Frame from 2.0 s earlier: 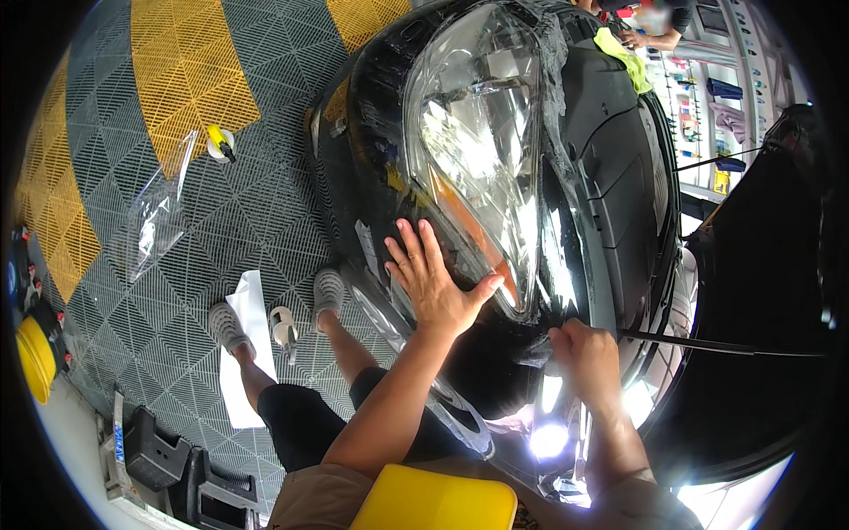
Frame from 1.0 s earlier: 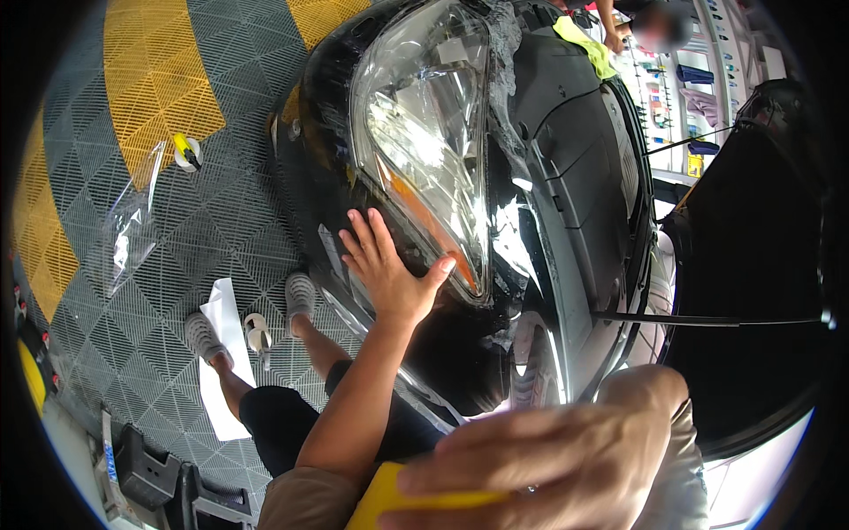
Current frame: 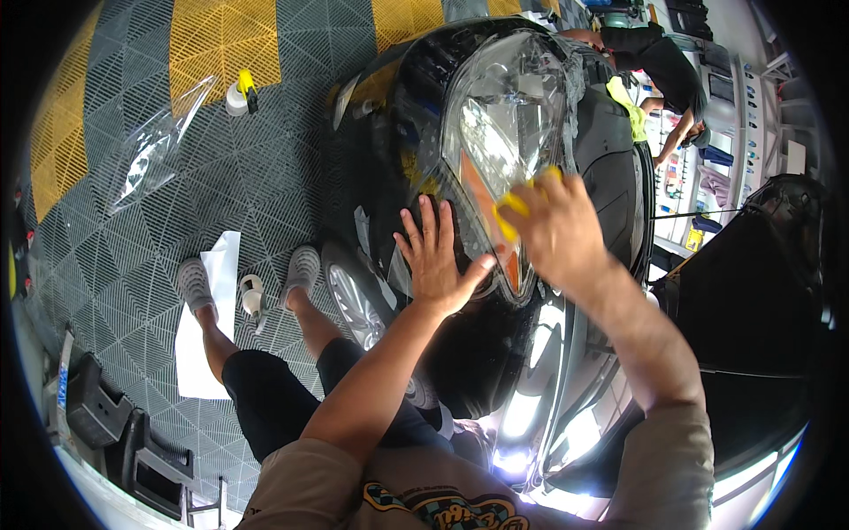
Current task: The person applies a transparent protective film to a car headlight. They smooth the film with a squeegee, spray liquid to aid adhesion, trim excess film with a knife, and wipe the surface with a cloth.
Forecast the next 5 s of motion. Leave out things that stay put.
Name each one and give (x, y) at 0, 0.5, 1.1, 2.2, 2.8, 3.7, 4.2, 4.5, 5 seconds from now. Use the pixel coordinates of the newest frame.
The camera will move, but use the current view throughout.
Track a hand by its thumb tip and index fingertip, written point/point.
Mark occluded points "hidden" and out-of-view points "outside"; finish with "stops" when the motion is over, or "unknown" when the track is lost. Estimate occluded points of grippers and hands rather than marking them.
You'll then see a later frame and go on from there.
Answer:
yellow squeegee: (523, 207) (533, 312) (531, 325) (475, 269) (496, 92) (451, 339) (465, 216) (438, 151) (433, 217)
transparent protective film: (507, 146) (500, 149) (496, 155) (500, 142) (506, 158) (501, 112) stops
left hand: (494, 260)/(440, 202) (429, 175)/(407, 171) (415, 150)/(405, 164) (417, 155)/(405, 169) (422, 154)/(409, 168) (123, 331)/(127, 336) (195, 102)/(197, 103) (293, 28)/(285, 34) outside
right hand: (529, 243)/(513, 223) (530, 343)/(520, 318) (529, 348)/(520, 321) (492, 252)/(484, 228) (486, 125)/(496, 106) (462, 365)/(462, 348) (515, 198)/(533, 204) (493, 109)/(501, 115) (498, 119)/(501, 128)

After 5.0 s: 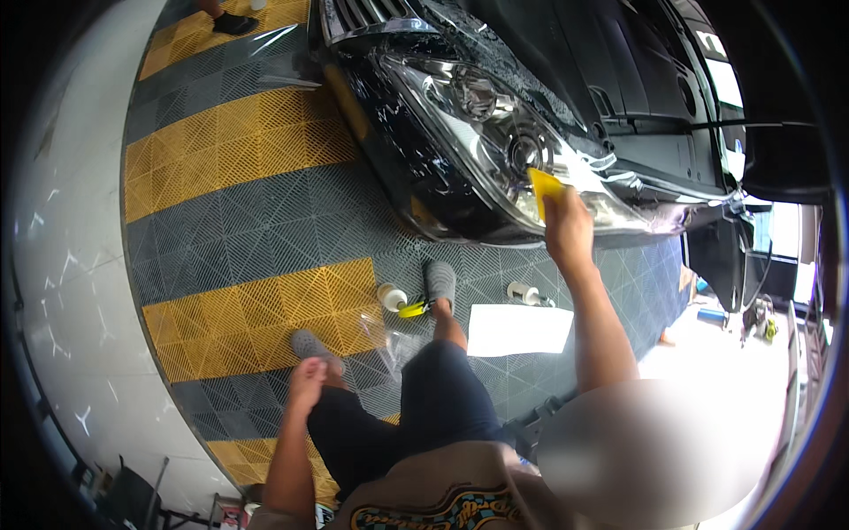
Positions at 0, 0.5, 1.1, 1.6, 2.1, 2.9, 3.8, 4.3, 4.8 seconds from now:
yellow squeegee: (545, 191) (508, 180) (492, 192) (525, 224) (471, 218) (629, 258) (605, 195) (636, 234) (636, 261)
left hand: (320, 367)/(318, 362) (248, 359)/(245, 357) (251, 279)/(247, 274) (205, 227)/(206, 222) (222, 169)/(222, 166) (333, 149)/(332, 138) (341, 78)/(344, 76) (400, 99)/(399, 96) (353, 106)/(351, 98)
right hand: (542, 197)/(551, 200) (511, 198)/(517, 199) (492, 218)/(496, 207) (512, 219)/(531, 223) (451, 213)/(467, 217) (597, 249)/(606, 247) (570, 211)/(586, 197) (584, 212)/(603, 209) (583, 231)/(595, 228)

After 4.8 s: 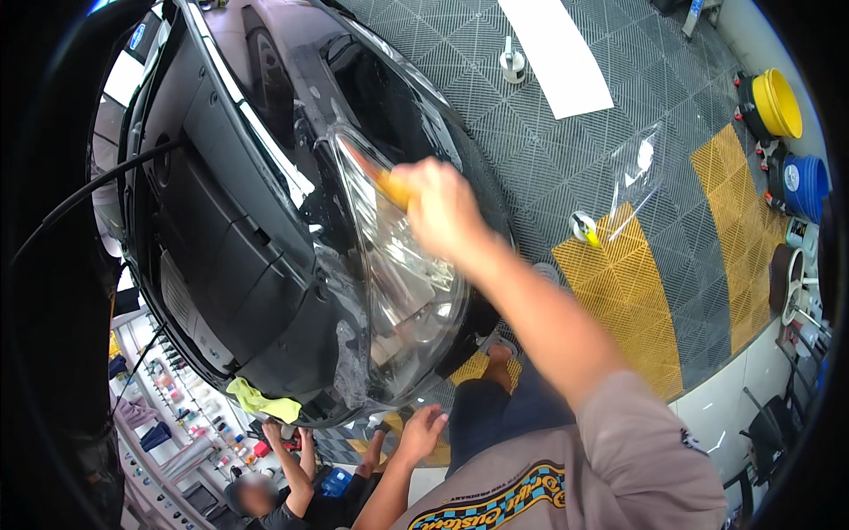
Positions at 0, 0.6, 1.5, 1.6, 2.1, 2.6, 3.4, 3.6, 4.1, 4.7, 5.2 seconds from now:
yellow squeegee: (394, 188) (443, 183) (483, 326) (439, 381) (407, 506) (737, 289) stops
white spray bottle with grey trigger: (512, 64) (512, 64) (512, 64) (512, 64) (512, 64) (512, 64) (512, 65) (543, 96) (665, 329) (585, 341) (550, 387)
transparent protective film: (398, 272) (398, 272) (415, 287) (418, 277) (412, 267) (386, 277) (401, 305) stops
left hand: (446, 417)/(440, 409) (410, 408)/(405, 399) (357, 372)/(343, 354) (360, 364)/(345, 345) (357, 345)/(354, 339) (342, 381)/(340, 376) (622, 276)/(620, 280) (610, 208)/(592, 209) (646, 377)/(634, 370) (456, 371)/(459, 362) (444, 344)/(446, 340)
right hand: (415, 214)/(398, 195) (454, 213)/(439, 184) (440, 405)/(437, 392) (407, 467)/(392, 459) outside (598, 220)/(600, 206) (529, 71)/(524, 71) (558, 94)/(558, 91) (635, 332)/(585, 288) (555, 333)/(516, 327) (524, 358)/(500, 339)

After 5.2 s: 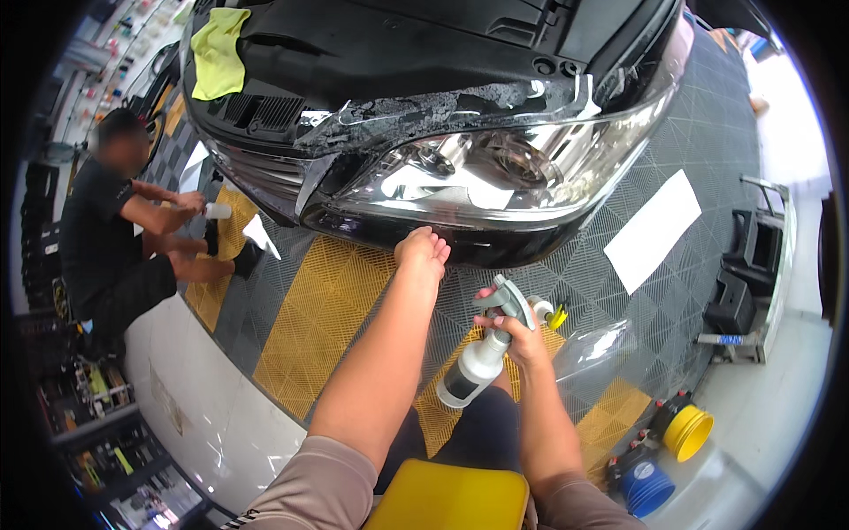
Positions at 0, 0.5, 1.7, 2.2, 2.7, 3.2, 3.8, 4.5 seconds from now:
white spray bottle with grey trigger: (476, 367) (451, 362) (585, 275) (672, 117) (658, 114) (660, 124) (548, 423) (474, 354)
transparent protective film: (478, 159) (483, 160) (494, 132) (493, 127) (498, 114) (497, 114) (501, 144) (478, 140)
left hand: (427, 226)/(429, 228) (426, 219)/(429, 221) (438, 146)/(439, 141) (447, 174)/(456, 174) (438, 172)/(448, 179) (436, 173)/(447, 185) (449, 137)/(451, 139) (404, 120)/(404, 115)
right hand: (500, 319)/(493, 284) (486, 324)/(486, 288) (607, 215)/(563, 168) (555, 102)/(540, 114) (548, 97)/(525, 110) (541, 100)/(525, 112) (534, 395)/(530, 351) (458, 367)/(468, 363)

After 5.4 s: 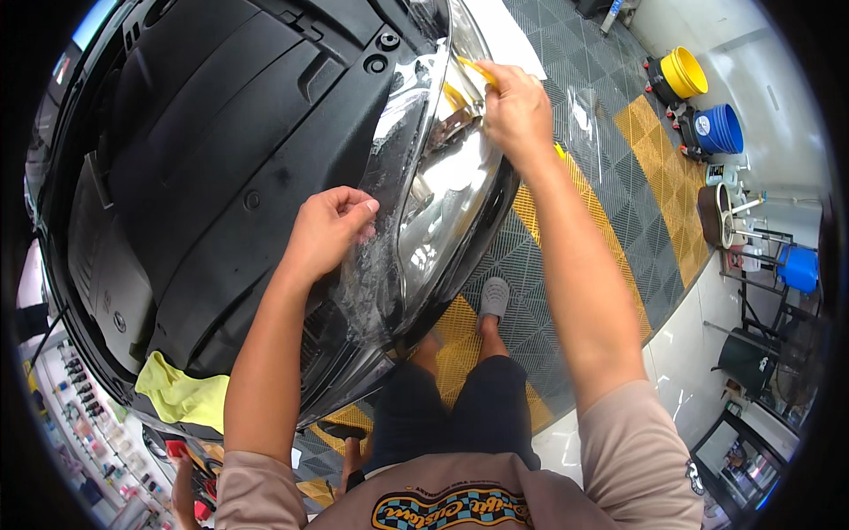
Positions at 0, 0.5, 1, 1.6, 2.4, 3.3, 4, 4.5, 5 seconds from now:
yellow squeegee: (478, 72) (478, 83) (475, 133) (486, 127) (439, 201) (442, 268) (474, 122) (447, 157) (418, 300)
transparent protective film: (418, 172) (409, 172) (393, 174) (381, 175) (371, 192) (395, 185) stops
left hand: (373, 204)/(373, 208) (366, 213)/(362, 204) (344, 290)/(339, 275) (313, 312)/(307, 305) (310, 329)/(297, 310) (324, 309)/(313, 314) (339, 390)/(317, 386) (477, 425)/(469, 419) (466, 419)/(459, 416)
right hand: (492, 94)/(486, 72) (489, 104)/(478, 80) (479, 151)/(472, 122) (458, 139)/(450, 115) (435, 222)/(438, 189) (460, 274)/(441, 259) (478, 134)/(476, 125) (455, 178)/(444, 161) (439, 320)/(417, 311)

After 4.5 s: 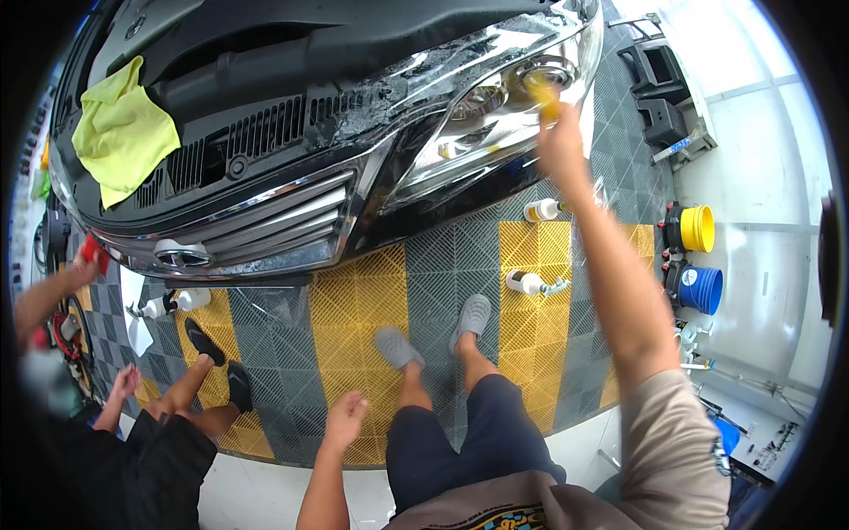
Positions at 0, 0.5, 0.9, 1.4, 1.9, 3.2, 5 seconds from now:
yellow squeegee: (545, 99) (397, 224) (416, 185) (554, 73) (427, 288) (505, 481) (505, 481)
transparent protective film: (471, 106) (471, 106) (471, 106) (471, 106) (471, 106) (433, 94) (473, 111)
left hand: (364, 403)/(357, 393) (360, 385)/(352, 378) (386, 400)/(374, 397) (393, 388)/(379, 379) (174, 173)/(171, 162) (308, 185)/(265, 184) (113, 164)/(107, 163)
right hand: (542, 115)/(541, 99) (432, 229)/(424, 197) (471, 177)/(467, 145) (574, 72)/(580, 55) (441, 289)/(442, 266) (550, 292)/(551, 290) (516, 314)/(520, 302)

